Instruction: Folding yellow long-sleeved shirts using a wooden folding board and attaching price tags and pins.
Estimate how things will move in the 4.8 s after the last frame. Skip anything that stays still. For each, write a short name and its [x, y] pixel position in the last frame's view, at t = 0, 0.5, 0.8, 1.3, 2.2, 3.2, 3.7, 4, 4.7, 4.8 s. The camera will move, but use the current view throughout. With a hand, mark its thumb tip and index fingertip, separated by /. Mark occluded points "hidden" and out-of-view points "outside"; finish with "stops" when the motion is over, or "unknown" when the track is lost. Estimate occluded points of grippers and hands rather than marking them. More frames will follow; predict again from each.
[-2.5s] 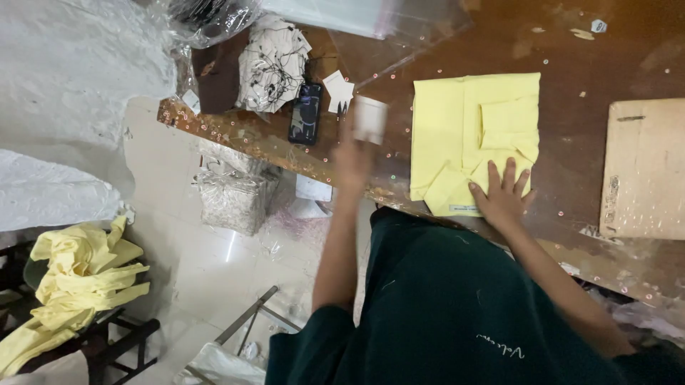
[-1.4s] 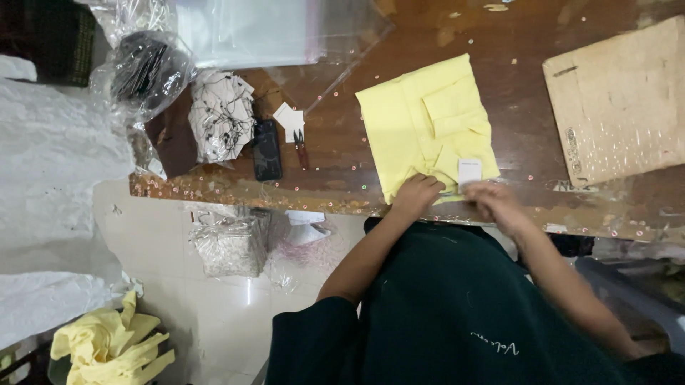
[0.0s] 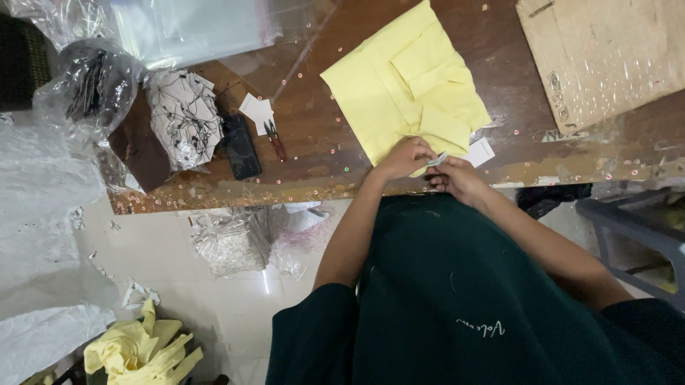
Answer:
white hang tag with black string: [478, 153] [481, 160] [485, 159] [497, 162] [465, 200] [473, 215] [465, 221] [473, 233] stops
left hand: [429, 162]/[435, 160] [438, 163]/[436, 156] [432, 163]/[429, 158] [432, 151]/[426, 148] [412, 137]/[391, 115] [438, 160]/[442, 131] [436, 156]/[437, 129] stops
right hand: [435, 164]/[434, 165] [438, 180]/[432, 163] [447, 176]/[441, 164] [446, 182]/[447, 172] [445, 181]/[442, 172] [442, 153]/[438, 148] [440, 153]/[441, 147] [441, 153]/[438, 150] [439, 150]/[435, 151] [442, 148]/[438, 149]

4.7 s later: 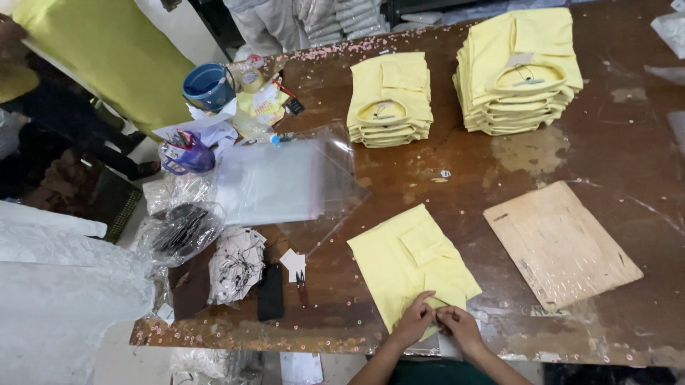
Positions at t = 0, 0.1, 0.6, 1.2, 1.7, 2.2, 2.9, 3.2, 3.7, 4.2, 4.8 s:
folded yellow shirt: [414, 267] [415, 266] [414, 268] [414, 267] [413, 270] [414, 271] [410, 270] [416, 274] [436, 280] stops
white hang tag with black string: [449, 344] [449, 344] [449, 346] [445, 345] [442, 344] [439, 321] [435, 287] stops
left hand: [435, 312]/[436, 294] [433, 312]/[435, 292] [433, 311]/[436, 293] [438, 310]/[437, 301] [432, 308]/[436, 300] [425, 298]/[430, 297] [411, 314]/[416, 302] [420, 305]/[419, 290] [434, 313]/[436, 297] [440, 314]/[438, 290] [439, 311]/[438, 283]
right hand: [439, 313]/[436, 314] [441, 312]/[438, 313] [438, 312]/[436, 315] [438, 309]/[433, 312] [439, 335]/[445, 337] [460, 325]/[451, 317] [455, 260]/[470, 255] [461, 282]/[462, 284] [482, 289]/[492, 289] [439, 304]/[439, 283] [439, 303]/[441, 280]

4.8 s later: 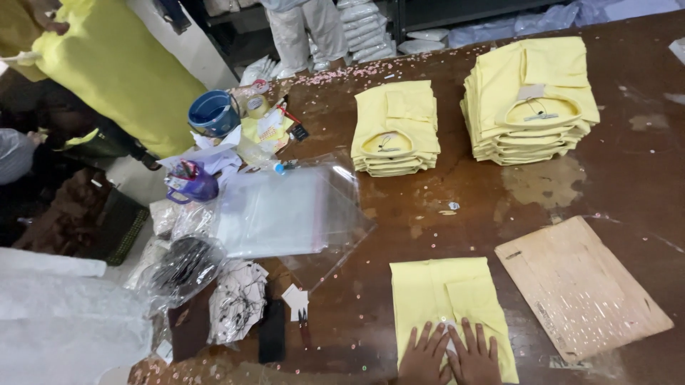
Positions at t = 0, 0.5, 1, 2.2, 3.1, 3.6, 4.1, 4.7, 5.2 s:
left hand: [450, 365]/[448, 332] [451, 365]/[449, 332] [451, 373]/[449, 339] [453, 375]/[448, 341] [452, 372]/[447, 340] [452, 372]/[448, 340] [453, 373]/[449, 339] [445, 380]/[442, 349] [443, 372]/[441, 353]
right hand: [449, 352]/[452, 326] [450, 352]/[452, 327] [450, 356]/[452, 332] [449, 357]/[450, 332] [449, 357]/[450, 332] [449, 357]/[451, 332] [450, 359]/[450, 332] [445, 365]/[453, 336] [460, 359]/[465, 344]

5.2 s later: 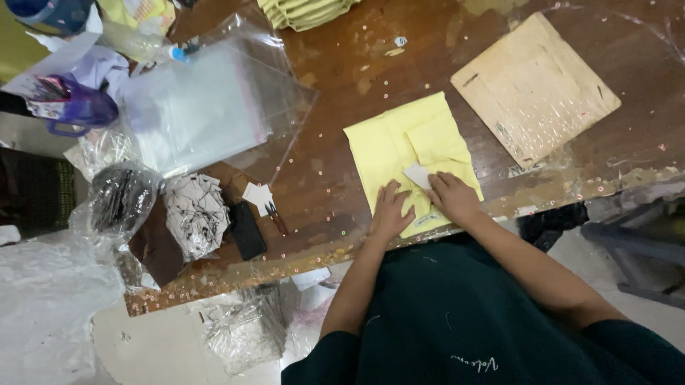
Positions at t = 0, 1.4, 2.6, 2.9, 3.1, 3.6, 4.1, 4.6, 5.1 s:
folded yellow shirt: [412, 164] [412, 160] [469, 196] [441, 181] [407, 172] [403, 169] [401, 167] [399, 168] [395, 161]
white hang tag with black string: [418, 176] [406, 187] stops
red-handled thread snips: [276, 218] [276, 218] [276, 218] [276, 218] [276, 218] [276, 218] [276, 218] [273, 220] [402, 174]
left hand: [414, 208]/[409, 192] [377, 197]/[373, 192] [448, 204]/[429, 186] [414, 190]/[392, 184] [385, 191]/[365, 190] [384, 189]/[368, 189] [328, 198]/[320, 196] [283, 229]/[272, 229] [412, 193]/[401, 182]
right hand: [428, 191]/[430, 177] [453, 179]/[457, 170] [496, 229]/[494, 229] [477, 202]/[477, 202] [444, 180]/[444, 177] [440, 174]/[441, 169] [440, 171]/[442, 169] [440, 171]/[441, 166] [431, 159]/[445, 147]

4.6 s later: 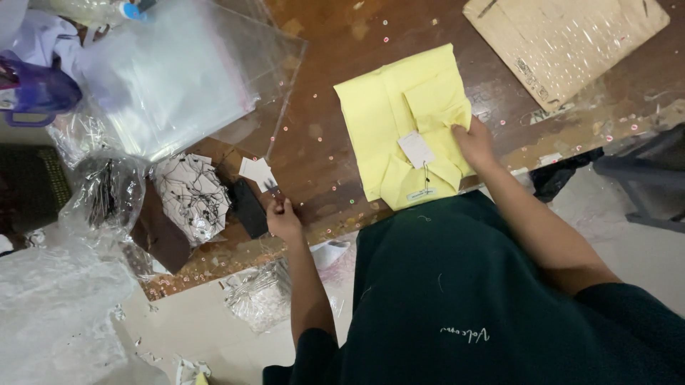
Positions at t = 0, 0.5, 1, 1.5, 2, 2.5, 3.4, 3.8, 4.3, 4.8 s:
white hang tag with black string: [416, 150] [416, 150] [416, 150] [412, 144] [415, 181] [410, 174] hidden hidden hidden hidden
red-handled thread snips: [275, 194] [412, 133] [450, 133] [436, 139] [432, 173] [429, 170] [491, 110] [480, 99] [466, 103] [457, 103]
left hand: [286, 202]/[275, 203] [425, 155]/[412, 143] [417, 177]/[407, 155] [399, 170]/[395, 165] [392, 162]/[388, 159] [398, 175]/[393, 173] [448, 98]/[446, 94] [448, 98]/[444, 97] stops
right hand: [454, 125]/[455, 119] [446, 114]/[460, 98] [435, 140]/[437, 144] [423, 149]/[426, 150] [424, 184]/[433, 193] [422, 173]/[419, 168] [489, 106]/[483, 112] [478, 102]/[482, 98] [466, 110]/[472, 101] [462, 111]/[466, 101]

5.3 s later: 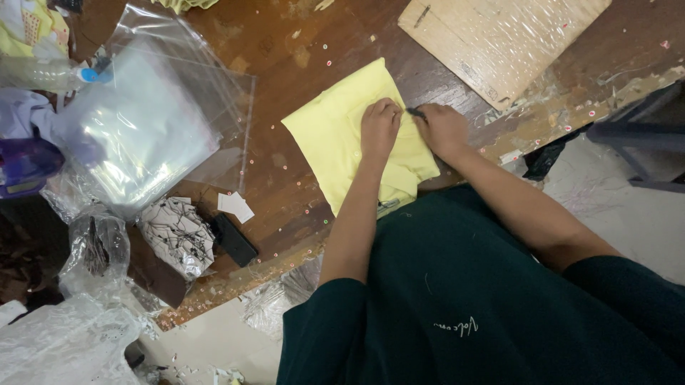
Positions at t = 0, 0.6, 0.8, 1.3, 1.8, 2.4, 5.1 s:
folded yellow shirt: [361, 137] [359, 136] [360, 139] [355, 153] [354, 156] stops
red-handled thread snips: [416, 113] [490, 113] [484, 117] hidden hidden [275, 228] [275, 228]
left hand: [398, 115]/[396, 114] [396, 114]/[396, 106] [403, 125]/[402, 111] [295, 186]/[297, 178] [282, 213]/[259, 212] [360, 198]/[345, 178] outside
right hand: [415, 119]/[420, 113] [507, 97]/[505, 96] [498, 102]/[491, 107] [382, 171]/[369, 155] [393, 149]/[394, 133] [400, 173]/[396, 147] outside

